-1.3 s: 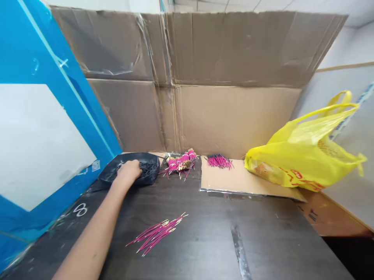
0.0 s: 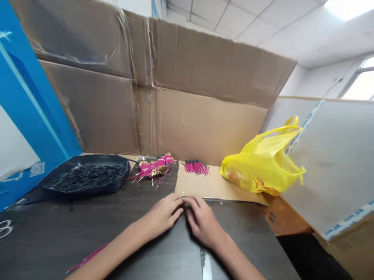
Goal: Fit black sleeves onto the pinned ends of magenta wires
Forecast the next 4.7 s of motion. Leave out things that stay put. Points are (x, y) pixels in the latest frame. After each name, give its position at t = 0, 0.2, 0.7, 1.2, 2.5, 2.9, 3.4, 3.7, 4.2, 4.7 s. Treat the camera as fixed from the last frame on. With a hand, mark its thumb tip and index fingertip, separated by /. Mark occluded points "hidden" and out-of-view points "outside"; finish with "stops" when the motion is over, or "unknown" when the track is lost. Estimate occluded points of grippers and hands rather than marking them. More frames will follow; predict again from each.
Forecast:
small bunch of magenta pinned wires: hidden hidden (154, 229) (154, 231) (163, 228) (164, 225) (170, 218) (176, 221) hidden hidden
handful of black sleeves: (185, 204) (183, 212) stops
left hand: (179, 208)/(186, 205) (163, 206)/(162, 209) (154, 230)/(146, 229) (155, 229)/(151, 233) (159, 229)/(155, 233) (162, 229)/(157, 231) (164, 220)/(162, 223) (169, 224)/(170, 224) (168, 233)/(177, 228) (169, 238)/(185, 219)
right hand: (190, 213)/(181, 202) (191, 213)/(185, 206) (191, 217)/(186, 209) (190, 221)/(185, 213) (189, 216)/(189, 217) (189, 216)/(189, 218) (189, 216)/(189, 219) (180, 233)/(179, 234) (180, 235)/(179, 238) (180, 236)/(179, 238)

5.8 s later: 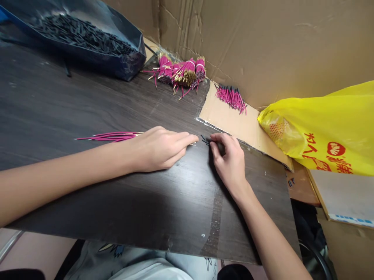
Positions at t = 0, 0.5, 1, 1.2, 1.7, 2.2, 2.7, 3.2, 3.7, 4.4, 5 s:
left hand: (184, 146)/(196, 140) (184, 147)/(194, 143) (186, 150)/(195, 145) (186, 150)/(196, 146) (187, 150)/(196, 146) (189, 143)/(203, 135) (190, 145)/(203, 139) stops
right hand: (214, 144)/(209, 141) (215, 144)/(211, 141) (212, 144)/(206, 143) (210, 144)/(207, 142) (211, 143)/(207, 146) (208, 145)/(207, 150) (208, 146)/(206, 151) (208, 146)/(206, 150) (208, 147)/(207, 151) (207, 147)/(205, 152) (203, 150)/(201, 153)

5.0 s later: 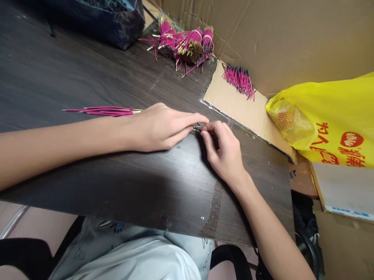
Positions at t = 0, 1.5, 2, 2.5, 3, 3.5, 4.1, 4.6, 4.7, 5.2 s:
left hand: (191, 127)/(207, 122) (186, 132)/(216, 120) (187, 132)/(216, 120) (188, 133)/(214, 121) (191, 135)/(212, 127) (191, 136)/(206, 132) (189, 136)/(207, 132) (189, 135)/(208, 133) (189, 135)/(208, 133) (190, 136)/(203, 131)

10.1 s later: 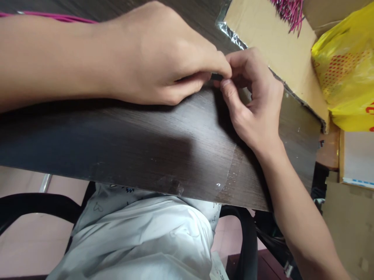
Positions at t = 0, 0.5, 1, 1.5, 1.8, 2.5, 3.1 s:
right hand: (222, 79)/(216, 78) (220, 80)/(215, 78) (220, 80)/(215, 81) (217, 80)/(219, 83) (219, 80)/(219, 86) stops

